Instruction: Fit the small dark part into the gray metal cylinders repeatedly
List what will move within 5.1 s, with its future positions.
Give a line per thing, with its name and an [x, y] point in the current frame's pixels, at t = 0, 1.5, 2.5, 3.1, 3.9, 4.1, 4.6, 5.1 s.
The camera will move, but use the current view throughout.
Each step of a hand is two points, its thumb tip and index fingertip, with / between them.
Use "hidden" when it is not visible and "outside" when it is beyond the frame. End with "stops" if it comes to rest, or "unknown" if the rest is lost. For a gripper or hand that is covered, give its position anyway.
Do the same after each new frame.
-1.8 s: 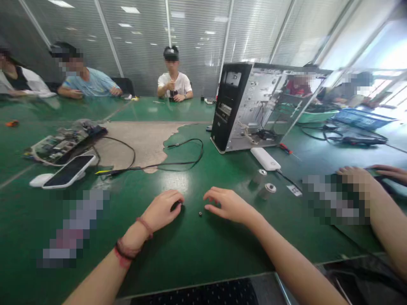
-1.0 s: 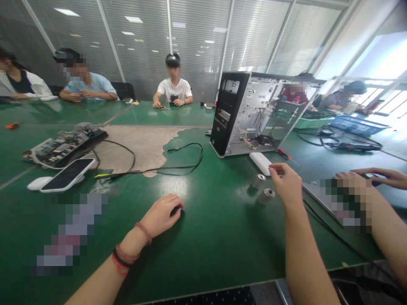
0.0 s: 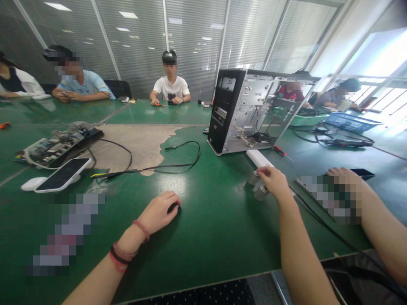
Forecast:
gray metal cylinder: [261, 193] [206, 192] [191, 199] [192, 200] [192, 201] [195, 197] [190, 202] [188, 202]
left hand: [176, 206]/[180, 208] [175, 208]/[178, 209] [176, 206]/[179, 208] [176, 206]/[180, 207] [176, 206]/[180, 208] [176, 207]/[180, 209] [177, 204]/[180, 205] [180, 208]/[187, 198]
right hand: [260, 173]/[257, 172] [209, 192]/[211, 179] [195, 190]/[186, 200] [194, 192]/[186, 200] [194, 192]/[188, 199] [196, 189]/[191, 196] [188, 210]/[192, 183] [188, 211]/[191, 180]

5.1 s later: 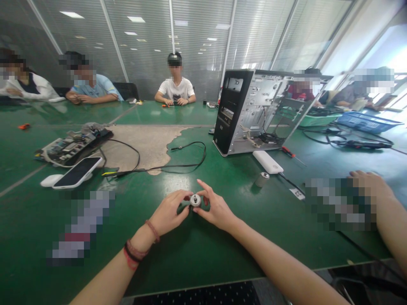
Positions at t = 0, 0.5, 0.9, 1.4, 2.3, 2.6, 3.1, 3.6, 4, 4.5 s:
gray metal cylinder: [195, 202] [194, 207] [194, 208] [195, 207] [193, 206] [192, 205] [192, 207] [192, 206] [191, 209] [215, 186]
small dark part: [196, 198] [194, 205] [195, 207] [196, 204] [195, 201] [196, 206] [199, 213] stops
left hand: [187, 207]/[194, 197] [195, 213]/[196, 204] [196, 217]/[197, 206] [197, 215]/[198, 204] [196, 214]/[195, 204] [193, 213]/[193, 203] [183, 211]/[193, 204] [180, 208]/[191, 203] [180, 207]/[191, 204] [178, 205]/[190, 199]
right hand: [196, 210]/[198, 180] [196, 216]/[194, 186] [198, 219]/[192, 191] [207, 210]/[194, 197] [200, 202]/[197, 200] [203, 206]/[200, 206] [202, 219]/[198, 209] [192, 216]/[190, 201] [193, 217]/[188, 204] [216, 193]/[216, 181]

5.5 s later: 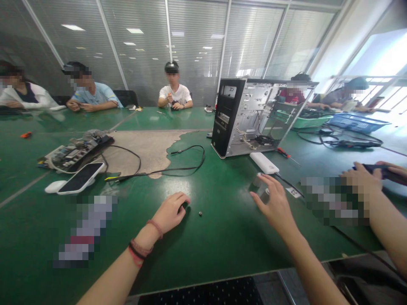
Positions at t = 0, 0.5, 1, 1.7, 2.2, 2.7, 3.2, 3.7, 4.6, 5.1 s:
gray metal cylinder: [258, 180] [258, 180] [258, 180] [258, 180] [258, 178] [258, 178] [212, 187] [196, 207] stops
left hand: [182, 208]/[190, 206] [182, 205]/[190, 204] [183, 205]/[191, 201] [182, 206]/[190, 201] [182, 205]/[190, 202] [182, 206]/[191, 203] [190, 211]/[193, 202] [198, 216]/[195, 206] [192, 217]/[195, 209] [196, 217]/[194, 215]
right hand: [253, 193]/[258, 177] [207, 213]/[204, 214] [280, 188]/[275, 185] [271, 192]/[272, 190] [260, 179]/[259, 174] [256, 178]/[259, 175] [212, 193]/[211, 182] [193, 220]/[194, 204] [198, 216]/[195, 202] [199, 214]/[196, 199]

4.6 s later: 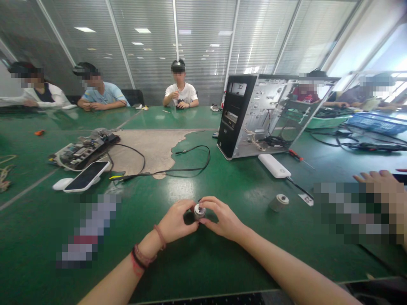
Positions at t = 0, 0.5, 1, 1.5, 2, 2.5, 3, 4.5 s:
gray metal cylinder: [199, 212] [201, 210] [205, 206] [210, 204] [209, 205] [211, 204] [207, 204] [202, 206]
left hand: [196, 221]/[199, 213] [200, 221]/[197, 219] [196, 205]/[197, 216] [196, 206]/[197, 212] [195, 204]/[197, 210] [195, 201]/[197, 210] [195, 203]/[196, 210] [200, 214]/[200, 203]
right hand: [202, 221]/[199, 206] [203, 219]/[200, 203] [208, 200]/[205, 196] [211, 196]/[206, 204] [211, 196]/[206, 203] [213, 197]/[209, 202] [211, 200]/[213, 196] [206, 220]/[206, 201]

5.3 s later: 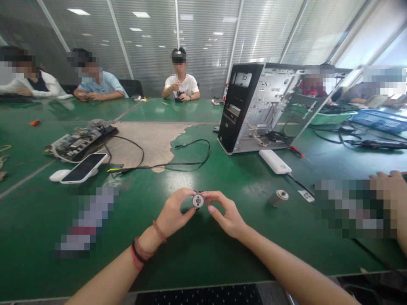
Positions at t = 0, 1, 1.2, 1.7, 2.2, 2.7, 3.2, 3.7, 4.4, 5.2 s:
gray metal cylinder: [198, 201] [200, 208] [198, 208] [199, 209] [197, 206] [198, 206] [198, 206] [213, 187] [270, 183] [273, 183]
small dark part: [198, 199] [200, 204] [201, 204] [204, 204] [206, 204] [206, 214] stops
left hand: [195, 206]/[196, 197] [199, 215]/[201, 206] [199, 215]/[200, 208] [199, 215]/[200, 207] [197, 213]/[199, 205] [196, 215]/[199, 205] [188, 207]/[190, 203] stops
right hand: [210, 208]/[203, 197] [205, 206]/[201, 201] [202, 206]/[199, 204] [200, 205]/[198, 205] [208, 205]/[207, 206] [212, 210]/[206, 209] [198, 217]/[196, 200] [214, 193]/[216, 184] [271, 182]/[275, 181] [205, 217]/[208, 213]

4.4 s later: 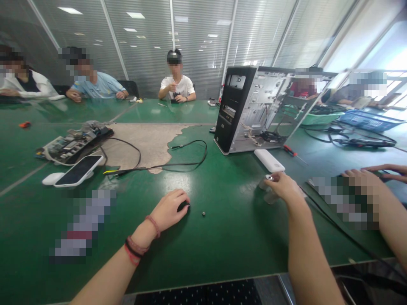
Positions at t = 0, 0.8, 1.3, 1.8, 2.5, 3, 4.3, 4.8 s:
gray metal cylinder: [271, 197] [271, 197] [271, 197] [271, 197] [271, 197] [272, 195] [200, 202] [207, 198]
right hand: [265, 180]/[270, 179] [203, 215]/[206, 212] [279, 170]/[278, 170] [273, 175]/[271, 176] [276, 174]/[272, 173] [272, 198]/[281, 187] [205, 195]/[204, 191] [209, 191]/[202, 195]

